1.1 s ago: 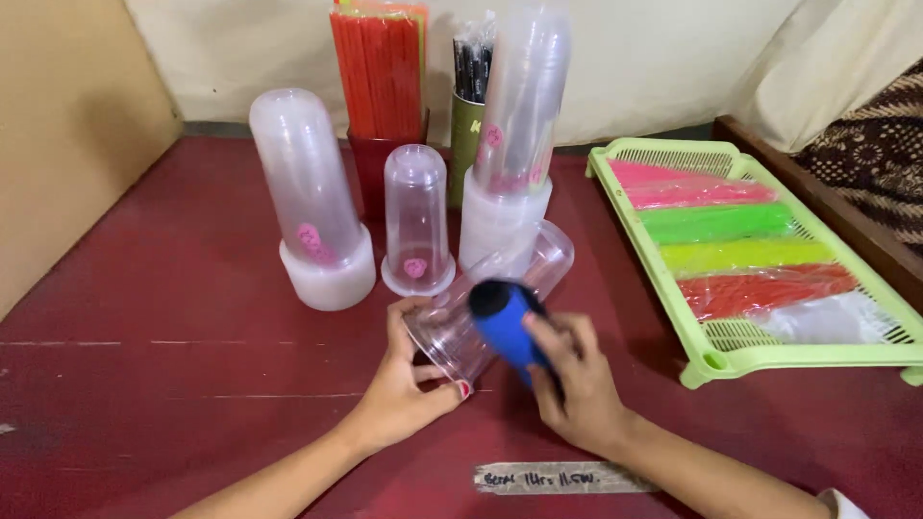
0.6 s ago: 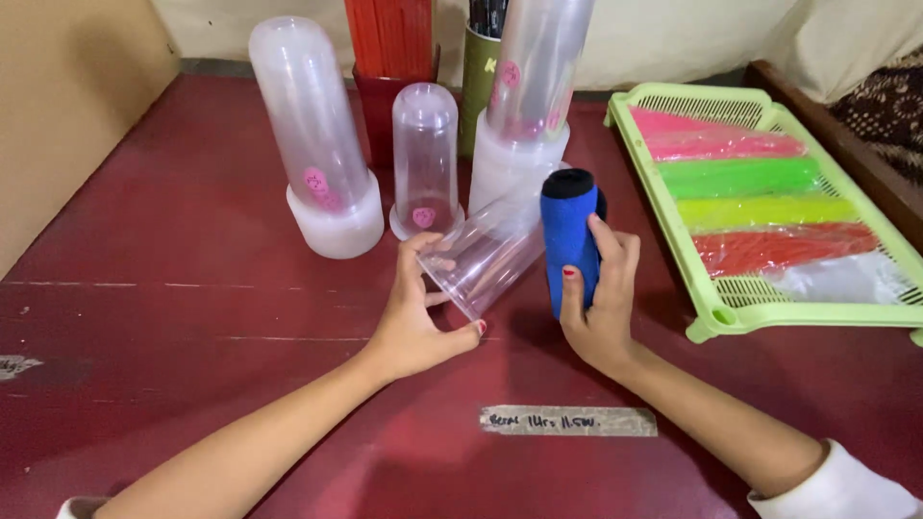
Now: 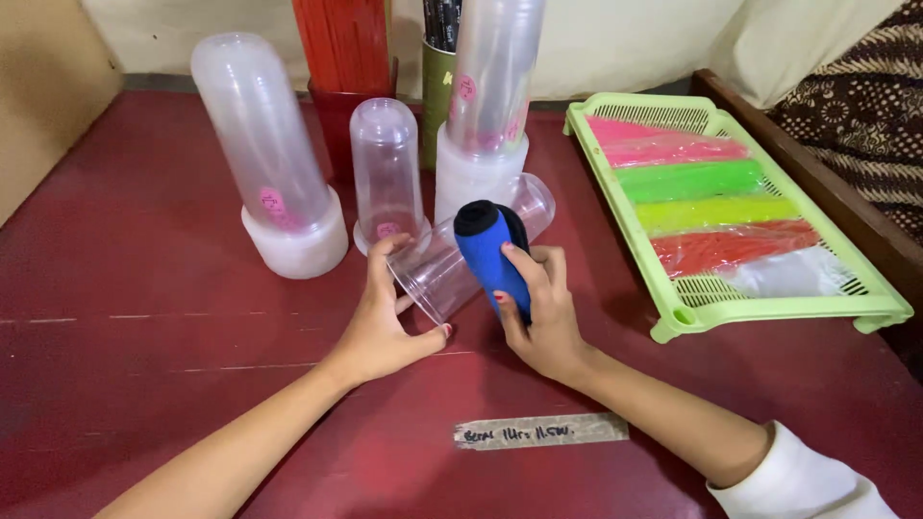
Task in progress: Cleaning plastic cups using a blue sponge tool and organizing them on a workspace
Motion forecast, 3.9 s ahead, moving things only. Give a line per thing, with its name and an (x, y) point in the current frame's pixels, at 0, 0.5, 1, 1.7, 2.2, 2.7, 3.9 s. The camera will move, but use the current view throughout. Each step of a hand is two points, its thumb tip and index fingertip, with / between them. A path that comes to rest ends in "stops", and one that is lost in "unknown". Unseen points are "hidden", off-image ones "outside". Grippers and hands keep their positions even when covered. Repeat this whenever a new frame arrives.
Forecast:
clear plastic cup: (466, 251) (470, 255) (483, 240) (464, 237) (466, 231) (474, 231) (465, 250)
blue and black sponge tool: (495, 257) (523, 249) (461, 298) (491, 276) (465, 292) (458, 298) (557, 234)
left hand: (449, 333)/(411, 236) (448, 339)/(403, 240) (438, 326)/(405, 249) (420, 308)/(416, 257) (450, 328)/(406, 252) (453, 338)/(408, 249) (448, 343)/(399, 249)
right hand: (502, 293)/(506, 245) (526, 274)/(539, 224) (482, 336)/(467, 302) (511, 307)/(509, 262) (492, 329)/(478, 294) (489, 330)/(467, 300) (560, 249)/(585, 201)

